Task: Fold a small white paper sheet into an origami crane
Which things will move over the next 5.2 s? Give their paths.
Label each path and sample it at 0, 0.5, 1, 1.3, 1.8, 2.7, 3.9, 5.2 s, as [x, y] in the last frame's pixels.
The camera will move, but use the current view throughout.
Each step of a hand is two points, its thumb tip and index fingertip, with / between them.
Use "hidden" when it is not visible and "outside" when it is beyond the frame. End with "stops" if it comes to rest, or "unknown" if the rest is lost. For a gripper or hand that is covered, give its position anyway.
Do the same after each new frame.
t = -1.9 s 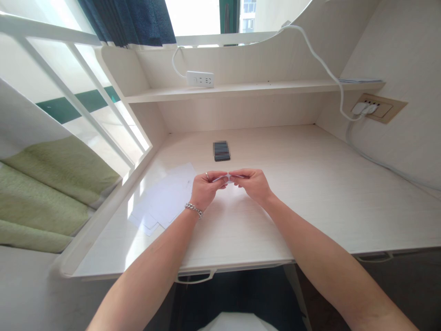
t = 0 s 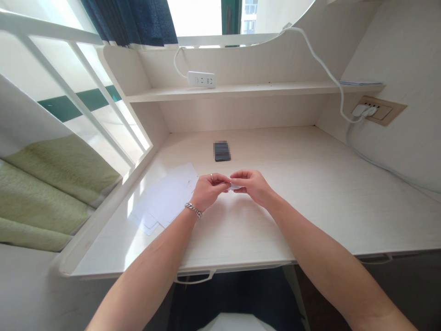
small folded white paper: [233, 186] [231, 184] [231, 183] [230, 184] [231, 183] [231, 186] [228, 176] [230, 184]
left hand: [232, 184]/[231, 183] [230, 182]/[230, 179] [232, 181]/[229, 178] [228, 182]/[228, 178] [229, 182]/[226, 178] [231, 185]/[229, 182] [223, 178]/[221, 174] [232, 183]/[228, 181]
right hand: [231, 180]/[232, 180] [231, 179]/[233, 178] [231, 180]/[233, 178] [231, 180]/[234, 176] [233, 179]/[232, 177] [233, 185]/[233, 181] [239, 174]/[234, 173] [230, 183]/[231, 181]

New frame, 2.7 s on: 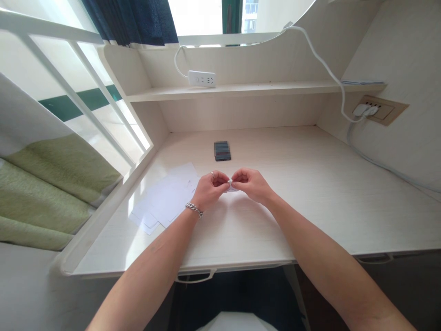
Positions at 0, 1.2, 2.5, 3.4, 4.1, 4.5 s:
small folded white paper: [231, 186] [228, 175] [230, 184] stops
left hand: [231, 185]/[229, 182] [223, 178]/[221, 173] [232, 182]/[228, 181] stops
right hand: [233, 184]/[233, 181] [239, 173]/[234, 173] [230, 183]/[231, 181] stops

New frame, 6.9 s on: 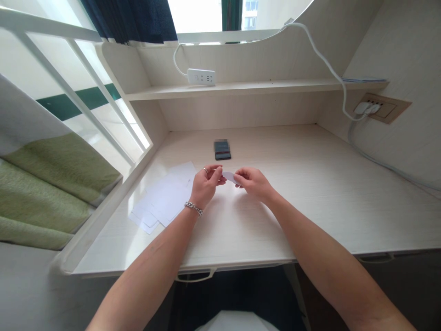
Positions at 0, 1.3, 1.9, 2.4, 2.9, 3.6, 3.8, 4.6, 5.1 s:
small folded white paper: [229, 177] [230, 175] [229, 173] [229, 173] [231, 173] [231, 170] [234, 168] [232, 171] [230, 178]
left hand: [224, 170]/[224, 169] [230, 177]/[226, 177] [230, 176]/[226, 177] [230, 177]/[228, 175] [232, 178]/[230, 176] [230, 177]/[233, 174] [231, 180]/[239, 175] [229, 175]/[230, 174] [229, 176]/[229, 175]
right hand: [234, 177]/[235, 181] [231, 175]/[228, 174] [234, 174]/[233, 174] [232, 175]/[232, 177] [233, 176]/[230, 175] [230, 175]/[228, 172] [233, 171]/[235, 171] [230, 172]/[233, 171] [228, 176]/[231, 175]

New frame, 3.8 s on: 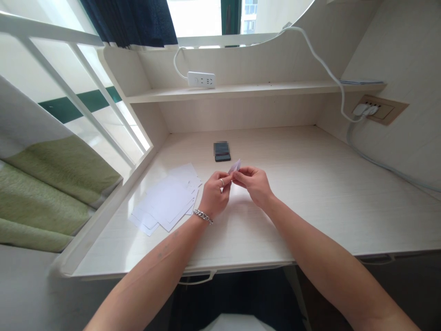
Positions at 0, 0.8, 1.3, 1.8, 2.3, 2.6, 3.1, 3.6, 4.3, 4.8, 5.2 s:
small folded white paper: [234, 169] [232, 173] [230, 179] stops
left hand: [231, 182]/[238, 177] [229, 177]/[230, 175] [229, 177]/[229, 176] [230, 177]/[230, 183] [232, 180]/[231, 179] [231, 179]/[230, 181] stops

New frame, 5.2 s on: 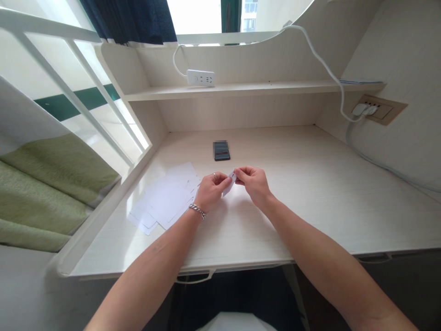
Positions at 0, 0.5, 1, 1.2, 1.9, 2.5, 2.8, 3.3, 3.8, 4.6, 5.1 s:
left hand: [233, 179]/[230, 183] [233, 182]/[230, 187] [230, 179]/[228, 177] [229, 177]/[224, 173] [232, 179]/[228, 178] [231, 180]/[225, 177] [232, 182]/[227, 179] stops
right hand: [234, 169]/[235, 173] [230, 175]/[234, 177] [230, 179]/[230, 180] [228, 185]/[230, 186] [230, 176]/[233, 174] [230, 179]/[233, 176] [231, 181]/[233, 178] [233, 180]/[231, 179] [230, 181]/[233, 179] [230, 183]/[231, 180] [229, 185]/[232, 181]

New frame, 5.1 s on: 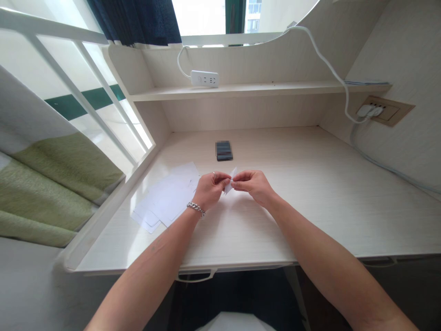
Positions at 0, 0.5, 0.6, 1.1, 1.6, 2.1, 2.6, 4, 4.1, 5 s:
small folded white paper: [229, 182] [232, 180] [233, 179] [233, 179] [230, 174] [233, 173] [232, 179] [230, 185] [231, 185] [231, 181]
left hand: [231, 180]/[232, 181] [232, 180]/[229, 175] [233, 179]/[228, 172] [233, 179]/[228, 173] [230, 175]/[224, 171] [232, 178]/[230, 171] [232, 182]/[229, 180] [232, 181]/[232, 182] stops
right hand: [231, 184]/[234, 181] [231, 183]/[238, 181] [232, 182]/[242, 179] [231, 181]/[240, 175] [235, 174]/[237, 174] [232, 176]/[230, 172] [233, 180]/[231, 178] [232, 181]/[232, 184] stops

